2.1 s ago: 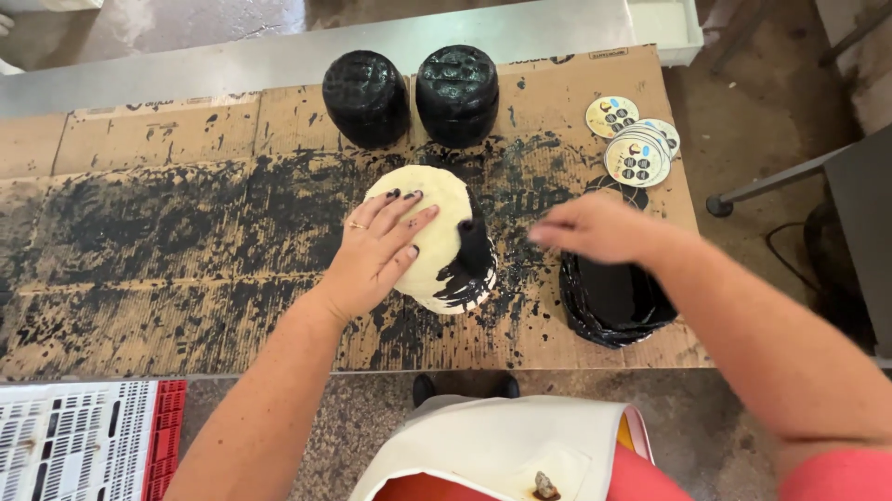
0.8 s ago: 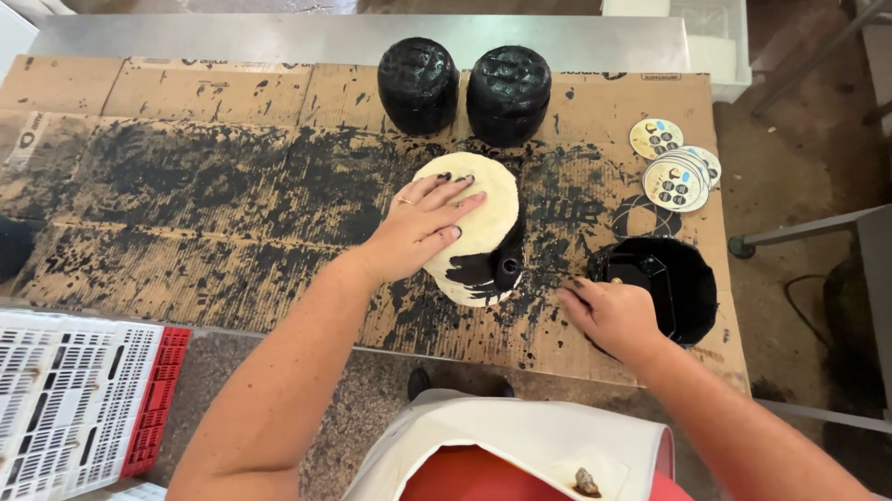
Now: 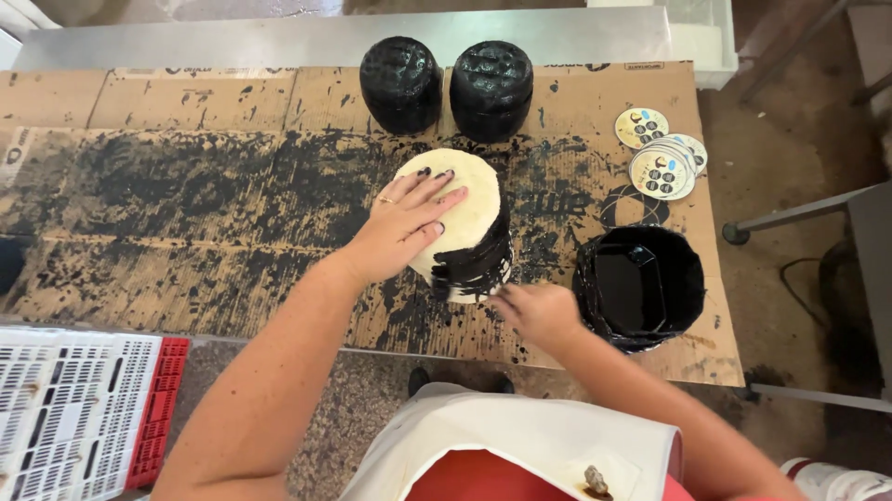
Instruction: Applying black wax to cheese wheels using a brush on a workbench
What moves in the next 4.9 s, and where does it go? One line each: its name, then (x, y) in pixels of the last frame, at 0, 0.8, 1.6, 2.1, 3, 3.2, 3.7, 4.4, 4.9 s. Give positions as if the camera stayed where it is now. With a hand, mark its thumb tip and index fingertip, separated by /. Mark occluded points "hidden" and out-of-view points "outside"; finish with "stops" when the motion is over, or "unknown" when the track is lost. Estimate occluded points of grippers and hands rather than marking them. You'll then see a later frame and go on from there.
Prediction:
small black paint roller: (452, 280) (506, 236) (505, 250) (520, 221) (517, 234) (459, 278) (511, 255) (471, 290) (436, 287)
left hand: (439, 228)/(463, 196) (474, 236)/(474, 194) (459, 228)/(470, 189) (456, 227)/(473, 188) (452, 230)/(471, 194) stops
right hand: (489, 302)/(502, 300) (570, 225)/(572, 248) (552, 320)/(542, 280) (550, 290)/(546, 272) (518, 313)/(524, 298) (468, 358)/(469, 334) (490, 316)/(482, 312) (457, 352)/(454, 347) (447, 340)/(451, 341)

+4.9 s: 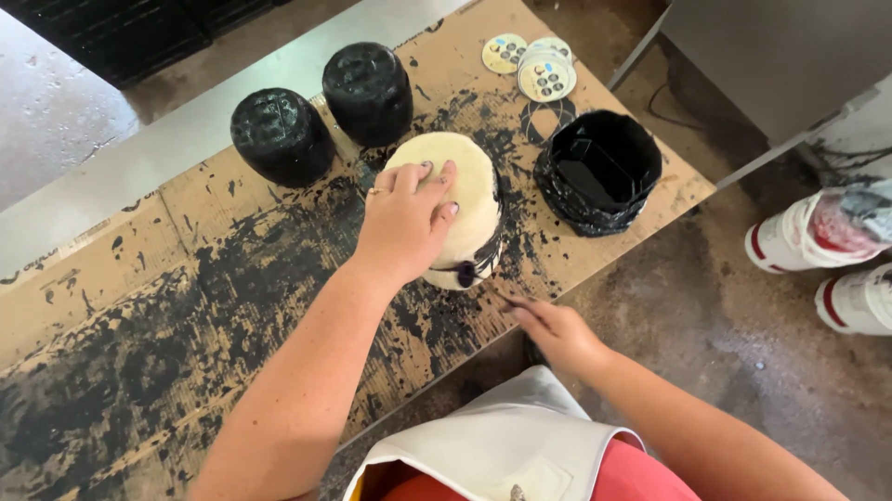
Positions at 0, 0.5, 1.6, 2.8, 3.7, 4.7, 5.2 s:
small black paint roller: (468, 274) (627, 164) (599, 159) (605, 171) (511, 180) (390, 238) (385, 241)
left hand: (452, 208)/(451, 172) (451, 207)/(453, 169) (455, 204)/(459, 167) (455, 208)/(461, 168) (416, 228)/(410, 177) (418, 399)/(392, 359) (390, 417)/(373, 377)
right hand: (514, 307)/(513, 308) (679, 203)/(682, 191) (646, 159)/(641, 155) (642, 166)/(625, 165) (598, 167)/(577, 180) (470, 261)/(453, 251) (448, 279)/(441, 257)

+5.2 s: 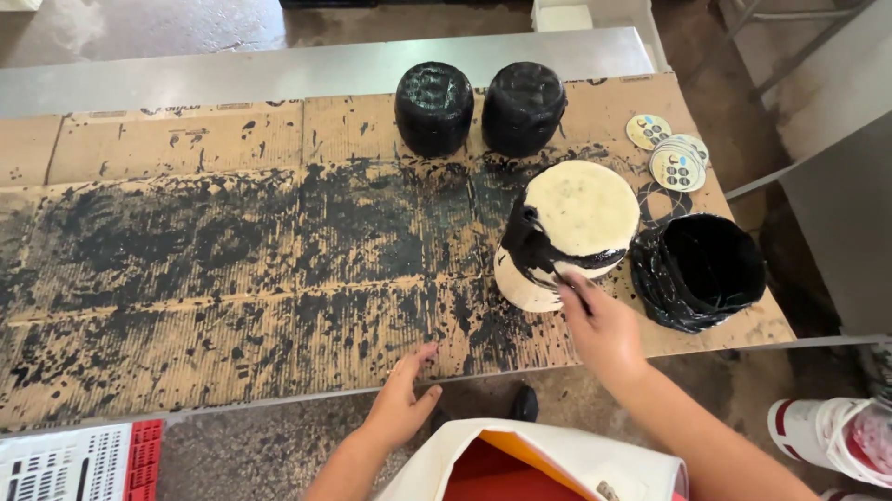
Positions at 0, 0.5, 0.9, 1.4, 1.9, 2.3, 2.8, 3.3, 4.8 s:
small black paint roller: (523, 235) (617, 280) (523, 255) (600, 289) (527, 282) (606, 288) (517, 277) (570, 290) (633, 280)
left hand: (437, 388)/(436, 347) (405, 398)/(407, 351) (420, 395)/(421, 354) (415, 396)/(409, 360) (424, 399)/(421, 359) (414, 401)/(406, 362) (429, 396)/(422, 355) (445, 383)/(439, 341) (473, 369)/(466, 322)
right hand: (565, 293)/(561, 273) (669, 345)/(667, 330) (562, 316)/(568, 297) (633, 355)/(636, 339) (565, 338)/(562, 321) (637, 350)/(642, 334) (548, 328)/(549, 313) (630, 337)/(620, 320) (709, 327)/(694, 314)

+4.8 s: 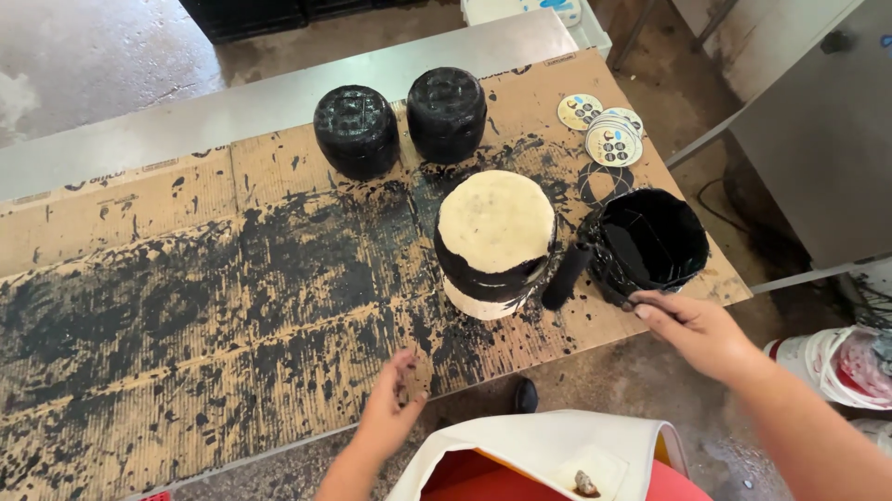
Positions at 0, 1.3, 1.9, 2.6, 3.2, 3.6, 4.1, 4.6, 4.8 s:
small black paint roller: (567, 277) (492, 312) (539, 275) (540, 290) (544, 275) (527, 300) (531, 296) (512, 300) (512, 293)
left hand: (424, 398)/(411, 350) (486, 252)/(491, 243) (479, 255)/(490, 241) (482, 259)/(494, 247) (484, 261)/(493, 247) (483, 263)/(495, 245) (483, 266)/(500, 242) stops
right hand: (645, 314)/(631, 300) (559, 336)/(550, 329) (606, 299)/(588, 294) (579, 325)/(568, 320) (578, 313)/(564, 307) (559, 339)/(547, 338) (549, 334)/(528, 352) (538, 341)/(529, 361) (538, 334)/(532, 356)

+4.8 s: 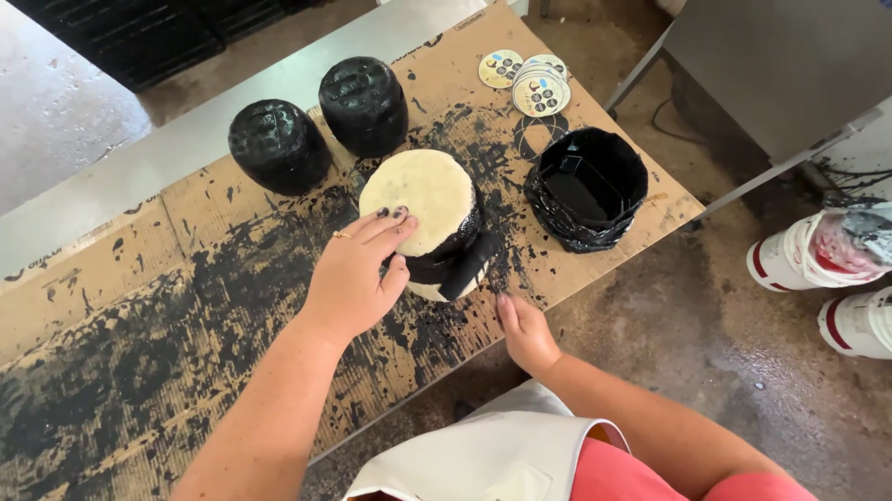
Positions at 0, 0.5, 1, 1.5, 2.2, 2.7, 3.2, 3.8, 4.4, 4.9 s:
small black paint roller: (470, 267) (476, 269) (447, 290) (464, 262) (487, 271) (525, 231) (415, 155) (378, 154) (364, 175) (387, 195)
left hand: (398, 256)/(411, 228) (393, 258)/(406, 232) (382, 245)/(408, 228) (384, 248)/(405, 236) (387, 252)/(405, 234) (386, 256)/(405, 237) (404, 265)/(409, 225) (426, 268)/(410, 221) (428, 268)/(406, 220) (377, 351)/(367, 317)
right hand: (503, 301)/(504, 323) (510, 307)/(507, 326) (495, 320)/(502, 317) (505, 313)/(505, 313) (519, 299)/(513, 318) (570, 281)/(557, 270) (477, 175)/(484, 174) (441, 133)/(438, 139) (421, 139)/(408, 147) (442, 152)/(426, 155)

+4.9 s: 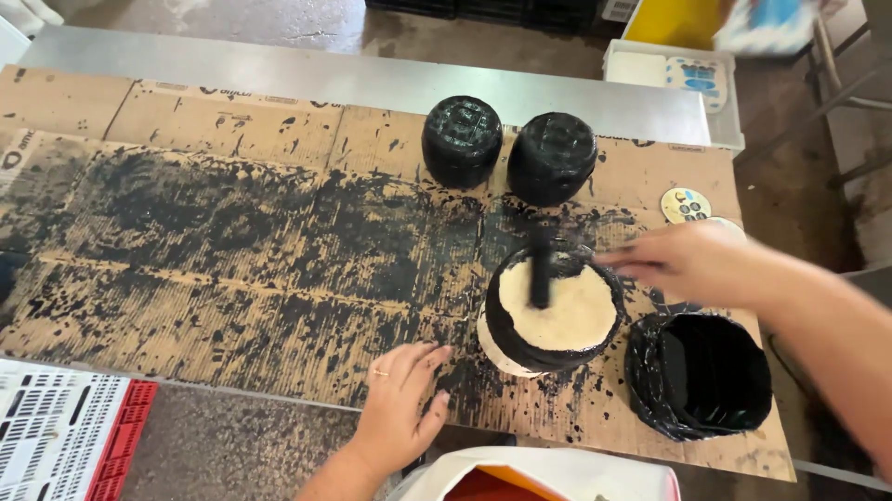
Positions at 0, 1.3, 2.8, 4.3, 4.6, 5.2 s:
small black paint roller: (541, 267) (509, 319) (602, 303) (548, 276) (604, 260) (560, 257)
left hand: (444, 392)/(450, 351) (409, 405)/(420, 368) (433, 417)/(442, 382) (454, 417)/(465, 385) (450, 411)/(459, 379) (434, 408)/(445, 375)
right hand: (620, 274)/(598, 261) (607, 379)/(571, 342) (677, 318)/(672, 312) (613, 325)/(599, 287) (677, 304)/(690, 296) (650, 307)/(614, 273)

